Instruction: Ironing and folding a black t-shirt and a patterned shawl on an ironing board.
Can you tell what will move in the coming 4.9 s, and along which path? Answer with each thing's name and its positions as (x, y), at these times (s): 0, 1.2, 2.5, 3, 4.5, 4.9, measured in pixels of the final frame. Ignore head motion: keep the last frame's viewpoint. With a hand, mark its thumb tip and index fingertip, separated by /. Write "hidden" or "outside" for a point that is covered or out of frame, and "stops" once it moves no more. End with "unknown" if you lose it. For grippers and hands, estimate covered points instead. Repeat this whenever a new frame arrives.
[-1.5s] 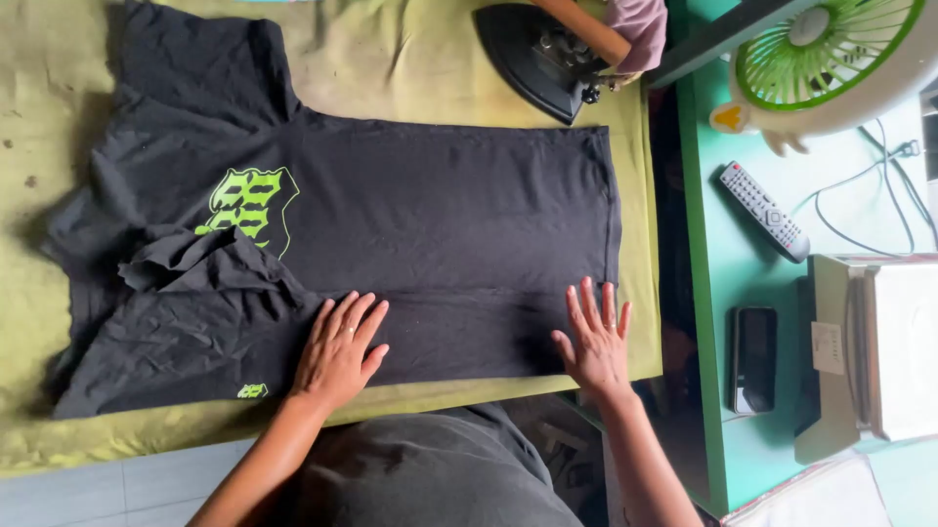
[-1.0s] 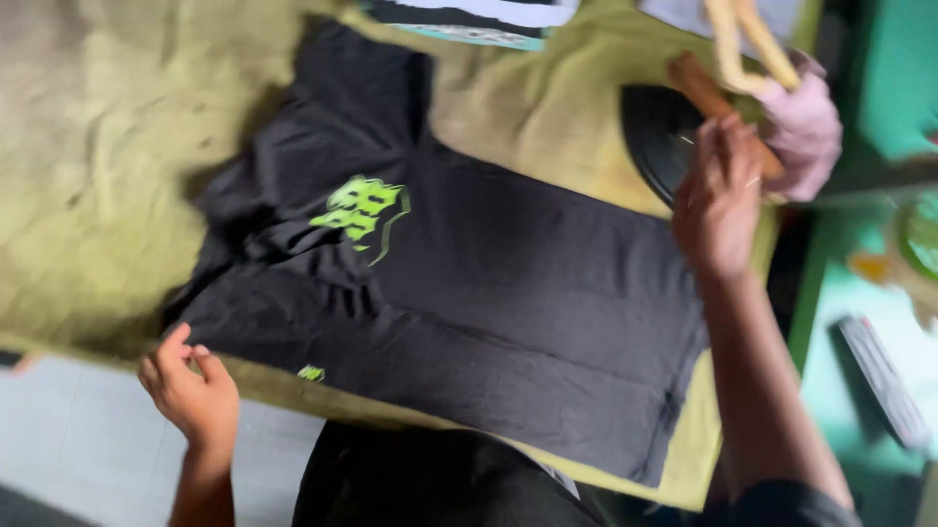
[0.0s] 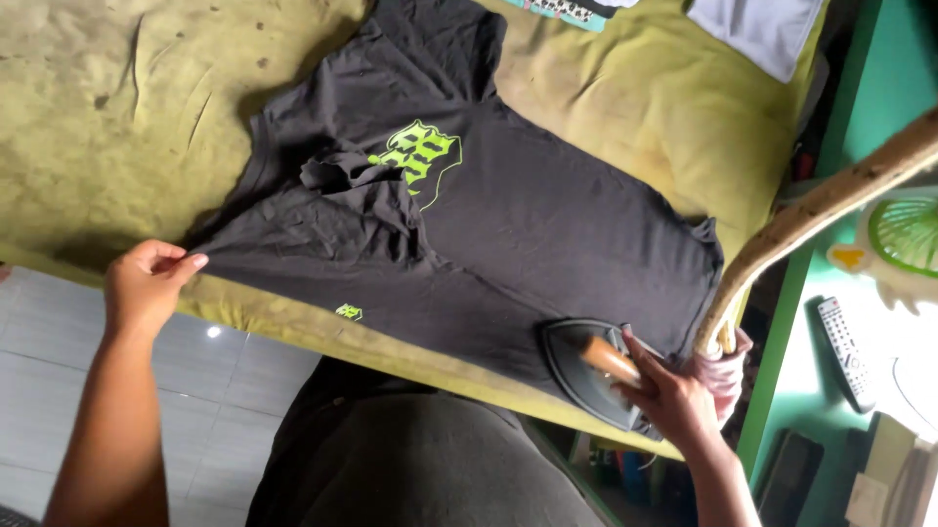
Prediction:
black t-shirt with green print: (476, 227) (441, 228) (516, 209) (505, 219) (502, 215) (493, 210)
black steam iron with wooden handle and pink cloth wrap: (604, 369) (504, 345) (712, 129) stops
left hand: (201, 259)/(186, 261) (199, 253)/(155, 237) (306, 170)/(284, 134) (319, 127)/(315, 117) (275, 130)/(260, 98) (290, 96)/(287, 89)
right hand: (619, 393)/(632, 335) (535, 298)/(551, 285) (708, 111)/(681, 80) (415, 205)/(432, 199) (404, 290)/(404, 278) (685, 139)/(706, 104)

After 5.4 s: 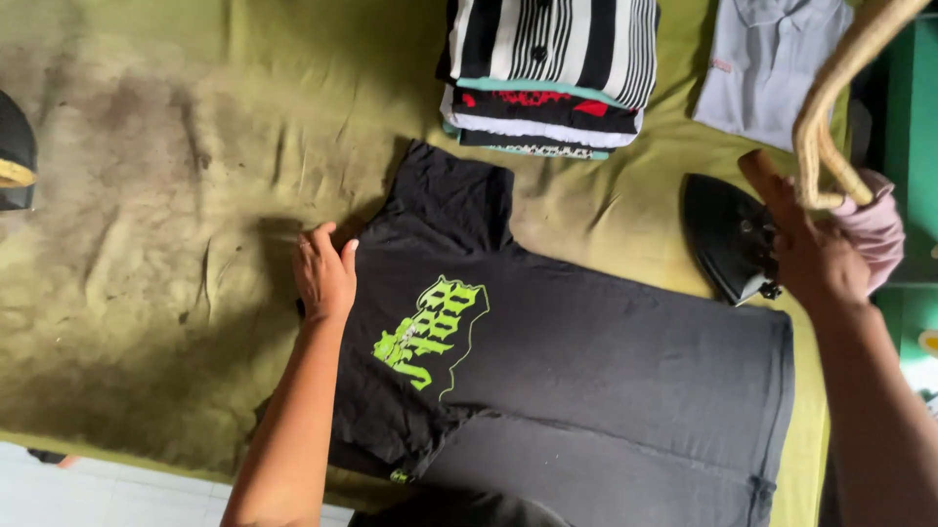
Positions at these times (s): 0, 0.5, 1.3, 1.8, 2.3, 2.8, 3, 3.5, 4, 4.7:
black t-shirt with green print: (528, 351) (482, 374) (522, 383) (528, 368) (528, 368) (528, 368) (523, 372) (537, 367) (540, 417) (499, 415)
black steam iron with wooden handle and pink cloth wrap: (740, 234) (523, 413) (397, 406) (398, 445) (645, 313) (682, 193) stops
left hand: (348, 245)/(327, 231) (269, 434)/(245, 431) (273, 428)/(258, 433) (271, 432)/(257, 434) (316, 279)/(315, 280) (349, 239)/(337, 227) (386, 206)/(368, 209) (367, 187)/(366, 179) (311, 407)/(311, 400) (318, 280)/(307, 300)
right hand: (786, 238)/(780, 178) (539, 412)/(528, 361) (392, 433)/(387, 393) (402, 483)/(387, 440) (668, 316)/(680, 279) (700, 185)/(723, 151) (725, 251)/(710, 238) (802, 369)/(802, 347) (784, 497)/(772, 478) (695, 454)/(707, 419)

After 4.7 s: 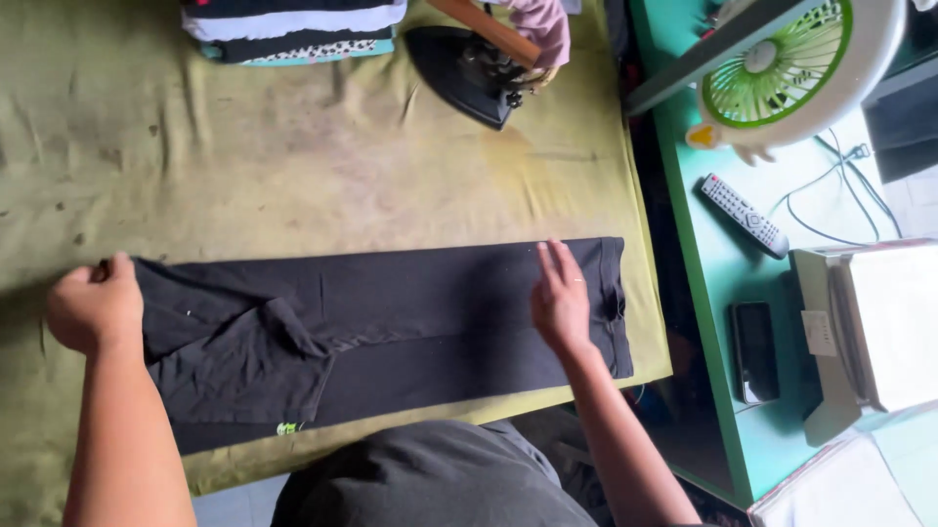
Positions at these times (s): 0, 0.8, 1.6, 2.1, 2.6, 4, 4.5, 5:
black t-shirt with green print: (388, 334) (398, 330) (407, 325) (393, 324) (381, 329) (380, 329) (410, 321) (419, 328)
black steam iron with wooden handle and pink cloth wrap: (472, 70) (472, 70) (493, 148) (471, 271) (437, 277) (491, 284) (519, 159) (516, 165)
left hand: (116, 258)/(114, 287) (74, 256)/(99, 254) (215, 406)/(194, 411) (195, 437)/(201, 421) (282, 428)/(271, 430) (195, 457)/(196, 474) (194, 464)/(174, 446) (206, 493)/(202, 468)
right hand: (548, 282)/(546, 247) (533, 150)/(533, 112) (523, 138)/(522, 99) (500, 273)/(499, 249) (436, 281)/(417, 245) (518, 282)/(496, 248) (525, 150)/(535, 108) (322, 427)/(333, 419)

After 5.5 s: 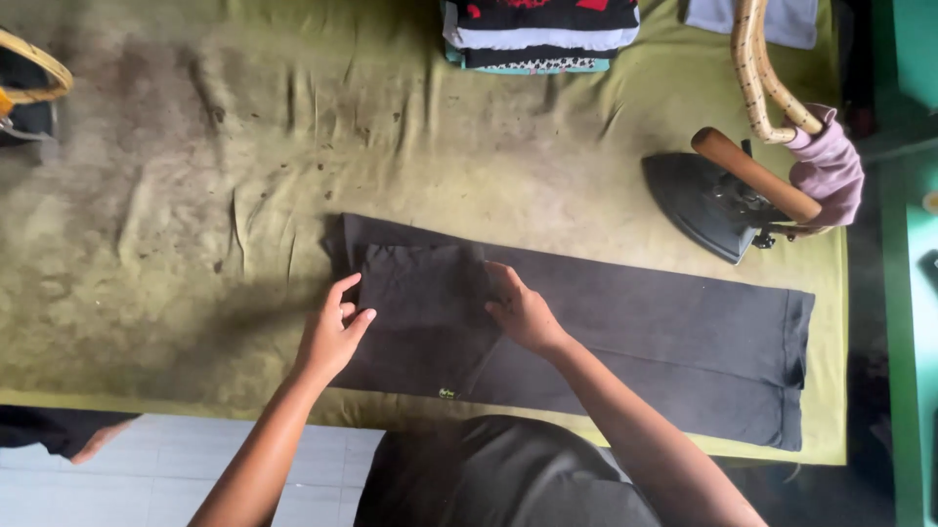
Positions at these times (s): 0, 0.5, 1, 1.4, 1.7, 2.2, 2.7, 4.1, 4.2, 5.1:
black t-shirt with green print: (572, 329) (568, 331) (564, 340) (572, 344) (563, 338) (566, 334) (566, 334) (510, 324) (470, 322) (451, 314)
black steam iron with wooden handle and pink cloth wrap: (714, 202) (714, 202) (713, 206) (555, 256) (439, 290) (434, 269) (584, 213) (616, 176) stops
left hand: (369, 316)/(356, 279) (420, 287)/(405, 245) (507, 329)/(498, 282) (369, 330)/(357, 335) (367, 332)/(355, 337) (346, 340)/(338, 341) (413, 296)/(392, 259) (559, 316)/(570, 272) (481, 285)/(529, 250) (364, 262)/(340, 220)
right hand: (490, 307)/(492, 261) (457, 338)/(462, 271) (750, 206)/(761, 145) (571, 237)/(570, 198) (443, 302)/(417, 250) (437, 282)/(420, 247) (598, 202)/(603, 177) (652, 335)/(675, 266) (559, 351)/(580, 255) (484, 350)/(504, 295)

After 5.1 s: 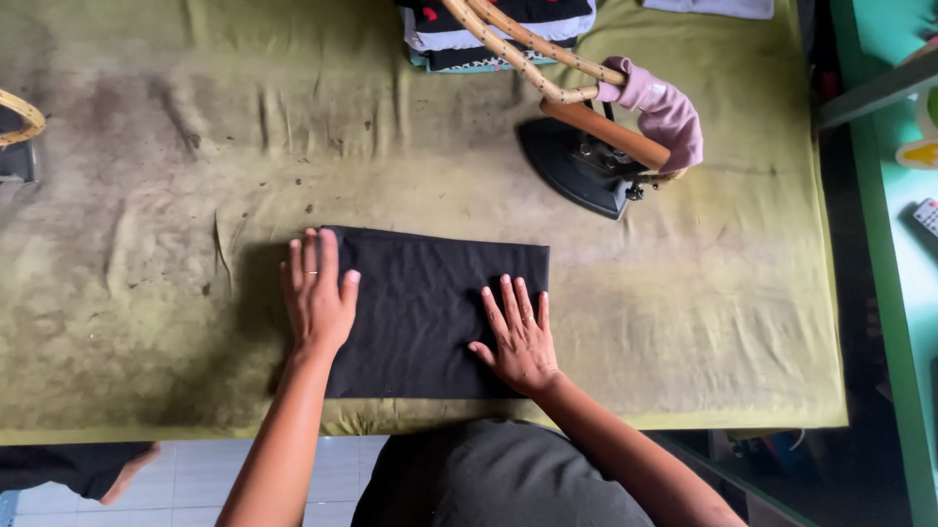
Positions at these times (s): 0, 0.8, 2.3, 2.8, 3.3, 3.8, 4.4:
black t-shirt with green print: (432, 315) (469, 306) (474, 283) (463, 286) stops
black steam iron with wooden handle and pink cloth wrap: (583, 161) (583, 161) (562, 214) (405, 288) (395, 310) (526, 395) (575, 286)
left hand: (342, 273)/(313, 235) (499, 196)/(498, 183) (372, 311)/(360, 279) (264, 377)/(247, 354) (271, 393)/(263, 370) (400, 376)/(399, 348) (394, 407)/(391, 378)
right hand: (470, 348)/(484, 291) (577, 342)/(595, 342) (569, 190)/(558, 149) (411, 299)/(373, 256) (401, 316)/(382, 278) (550, 403)/(512, 379) (594, 283)/(602, 266)

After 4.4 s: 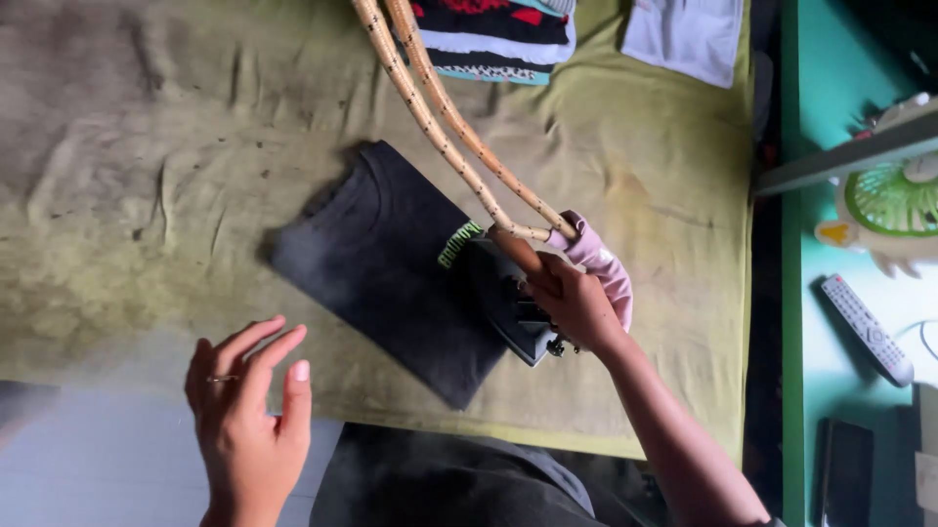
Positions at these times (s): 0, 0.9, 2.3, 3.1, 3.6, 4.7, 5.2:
black t-shirt with green print: (410, 278) (410, 278) (428, 280) outside outside outside hidden
black steam iron with wooden handle and pink cloth wrap: (513, 293) (447, 247) (664, 261) stops
left hand: (297, 365)/(300, 334) (296, 318)/(299, 296) (319, 268)/(326, 247) outside outside (497, 371)/(508, 339) (450, 417)/(478, 387)
right hand: (529, 291)/(541, 277) (453, 228)/(463, 199) (518, 265)/(479, 246) outside outside unknown

